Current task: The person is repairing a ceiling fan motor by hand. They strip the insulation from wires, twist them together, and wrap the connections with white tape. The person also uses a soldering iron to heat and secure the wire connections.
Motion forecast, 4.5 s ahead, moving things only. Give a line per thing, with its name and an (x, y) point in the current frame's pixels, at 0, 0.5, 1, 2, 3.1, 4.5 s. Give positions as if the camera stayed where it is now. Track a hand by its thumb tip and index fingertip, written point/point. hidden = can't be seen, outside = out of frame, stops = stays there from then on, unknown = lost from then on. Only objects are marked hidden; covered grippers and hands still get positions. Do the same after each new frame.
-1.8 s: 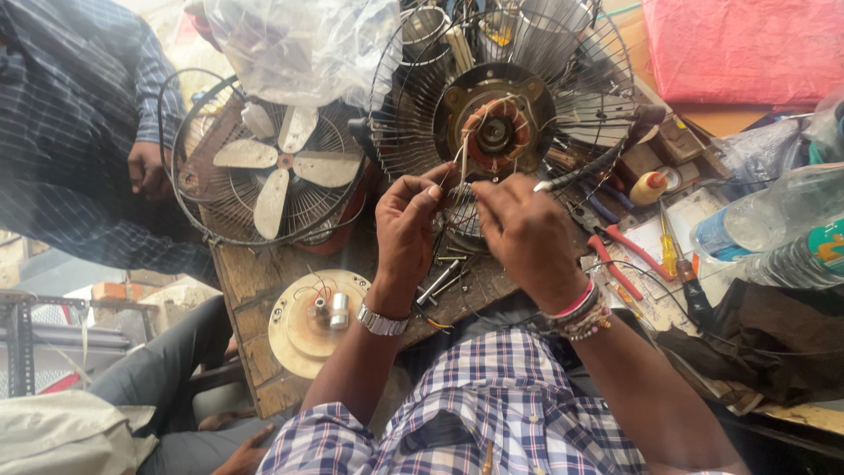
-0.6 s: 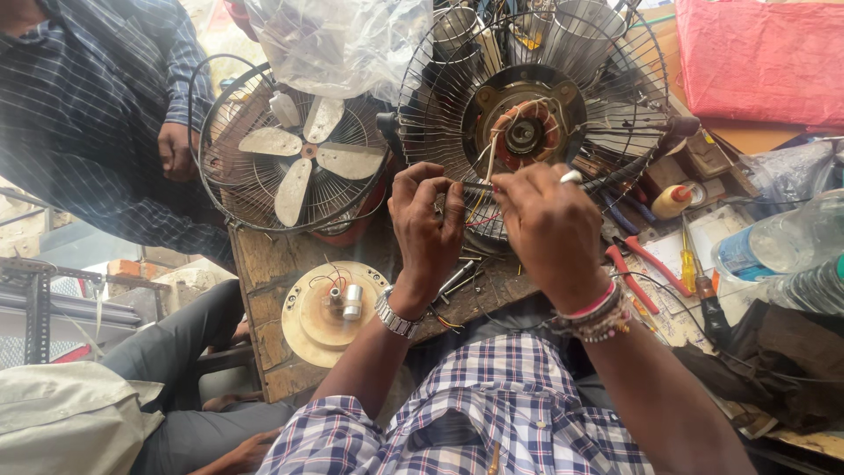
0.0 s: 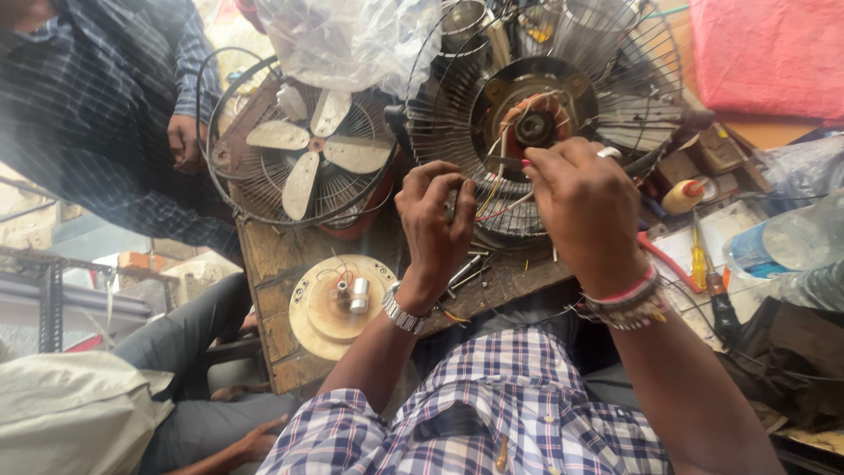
pink-handled blade: (520, 162) (533, 277) (503, 267) (486, 284) stops
left hand: (470, 186)/(464, 185) (427, 198)/(432, 206) (410, 221)/(400, 191) (464, 208)/(467, 197) (475, 170)/(471, 156) (473, 162)/(475, 145)
right hand: (529, 170)/(532, 154) (527, 264)/(532, 257) (505, 260)/(504, 248) (487, 183)/(490, 172) (483, 162)/(484, 154) (486, 159)/(476, 146)

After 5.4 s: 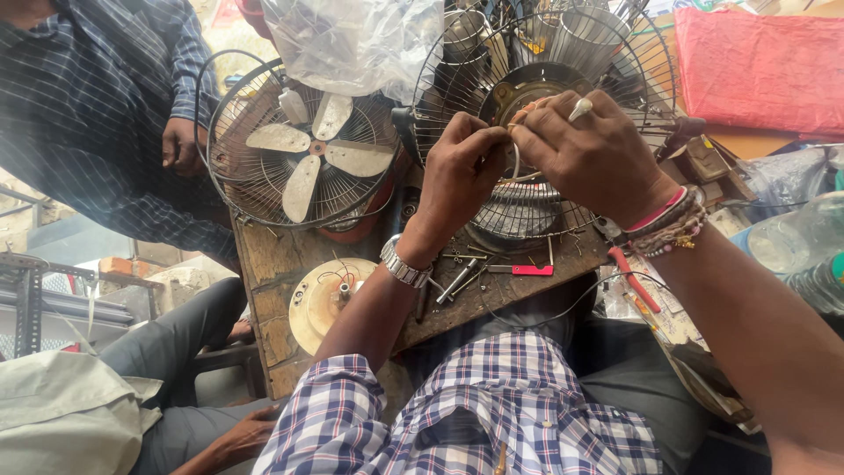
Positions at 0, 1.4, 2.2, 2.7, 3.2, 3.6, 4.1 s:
right hand: (525, 143)/(519, 125) (539, 137)/(529, 113) (521, 143)/(534, 139) (543, 141)/(535, 120) (543, 151)/(553, 113) (522, 142)/(548, 152) (521, 150)/(529, 137)

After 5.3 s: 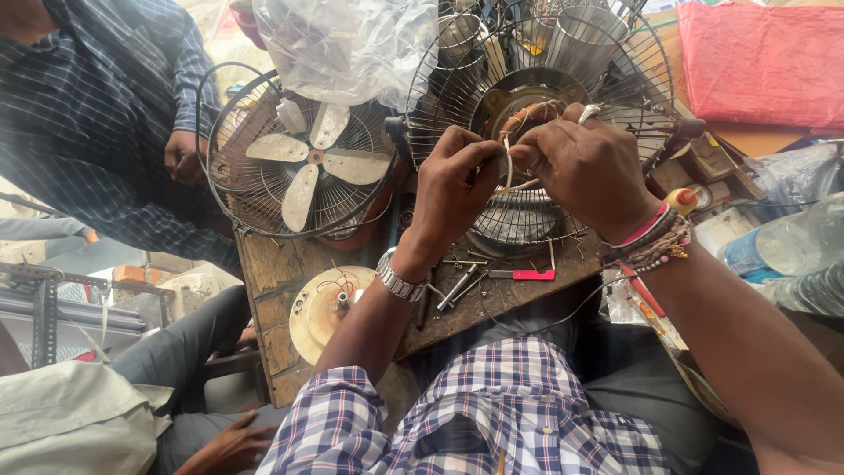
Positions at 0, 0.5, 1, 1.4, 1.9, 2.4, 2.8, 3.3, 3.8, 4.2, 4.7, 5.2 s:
white-sleeved motor lead wires: (509, 162) (508, 161) (508, 162) (508, 162) (507, 165) (506, 169) (505, 171) (501, 173) (497, 174) (498, 178) (496, 188) (487, 197)
left hand: (498, 158)/(502, 145) (496, 159)/(500, 147) (496, 159)/(498, 147) (495, 160)/(499, 148) (492, 160)/(494, 147) (493, 168)/(491, 155) (486, 173)/(486, 159) (484, 177)/(482, 163) (472, 180)/(473, 165) (469, 174)/(471, 162) (469, 179)/(469, 166) (455, 178)/(458, 169)
right hand: (510, 152)/(530, 148) (525, 141)/(535, 148) (511, 145)/(536, 149) (518, 161)/(558, 168) (504, 150)/(523, 147) (499, 144)/(534, 153) (503, 156)/(545, 169) (506, 162)/(512, 153) (498, 160)/(504, 146) (491, 159)/(479, 155) (487, 171)/(491, 168) (488, 163)/(493, 167)

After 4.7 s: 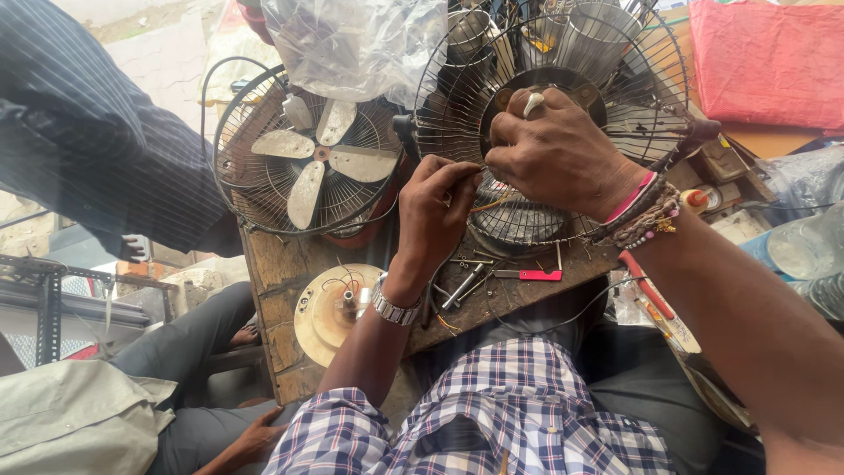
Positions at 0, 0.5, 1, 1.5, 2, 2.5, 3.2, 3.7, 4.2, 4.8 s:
white-sleeved motor lead wires: (506, 189) (498, 197) (506, 191) (488, 190) stops
short white insulating sleeve: (559, 256) (559, 256) (559, 256) (559, 256) (559, 256) (524, 279) (481, 308) (485, 311) (489, 317) (497, 329)
left hand: (478, 178)/(478, 166) (464, 177)/(467, 168) (457, 202)/(464, 190) (415, 242)/(413, 232) (481, 273)/(477, 270) (569, 265)/(564, 261) (472, 315)/(477, 304) (477, 315)/(481, 302) (480, 314)/(481, 304) (487, 315)/(499, 303)
right hand: (496, 170)/(500, 168) (497, 162)/(503, 166) (496, 157)/(497, 159) (567, 229)/(571, 207) (571, 386)/(574, 371) (590, 388)/(590, 371) outside unknown

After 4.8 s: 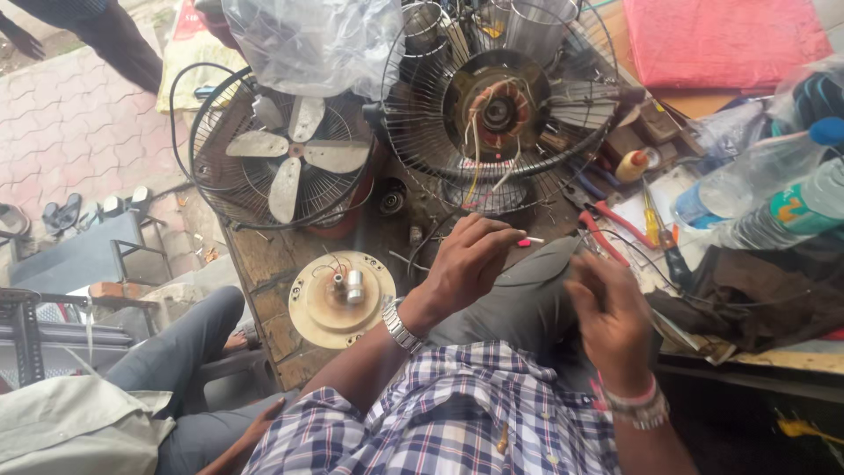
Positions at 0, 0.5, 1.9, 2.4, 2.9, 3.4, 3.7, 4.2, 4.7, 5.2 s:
white-sleeved motor lead wires: (475, 145) (475, 145) (481, 137) (480, 136) (480, 131) stops
short white insulating sleeve: (530, 239) (515, 184) (486, 111) (478, 116) (479, 136) stops
left hand: (505, 250)/(517, 235) (470, 182)/(450, 163) (468, 147)/(471, 131) (467, 145)/(472, 126) (478, 155)/(473, 136) (474, 152)/(477, 137) (473, 144)/(477, 130) (467, 152)/(466, 140) (467, 148)/(469, 138) (467, 143)/(470, 129)
right hand: (571, 285)/(583, 263) (535, 196)/(539, 187) (502, 119)/(503, 107) (490, 130)/(491, 117) (486, 151)/(493, 142) (486, 146)/(492, 135) (486, 146)/(491, 134) (483, 150)/(490, 142) stops

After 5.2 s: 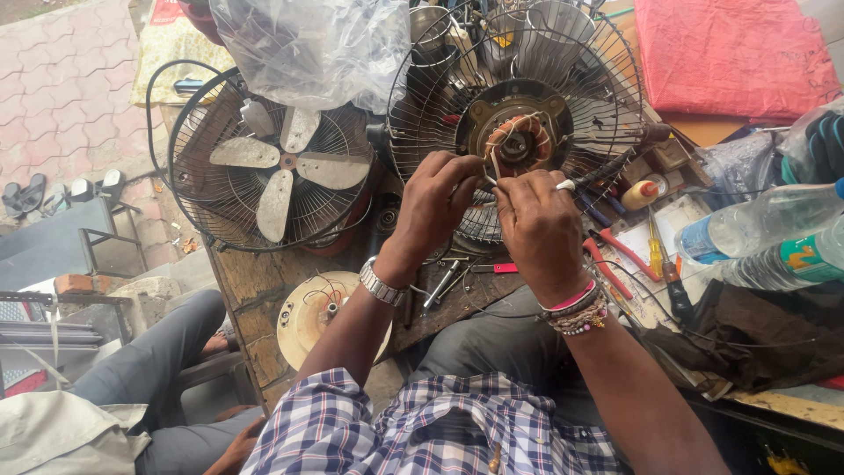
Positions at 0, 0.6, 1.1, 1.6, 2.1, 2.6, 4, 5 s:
right hand: (495, 192)/(503, 181) (494, 193)/(502, 182) (494, 175)/(503, 164) (494, 174)/(497, 163) (492, 188)/(502, 173) (497, 186)/(509, 179) (499, 183)/(509, 171) (505, 184)/(514, 170)

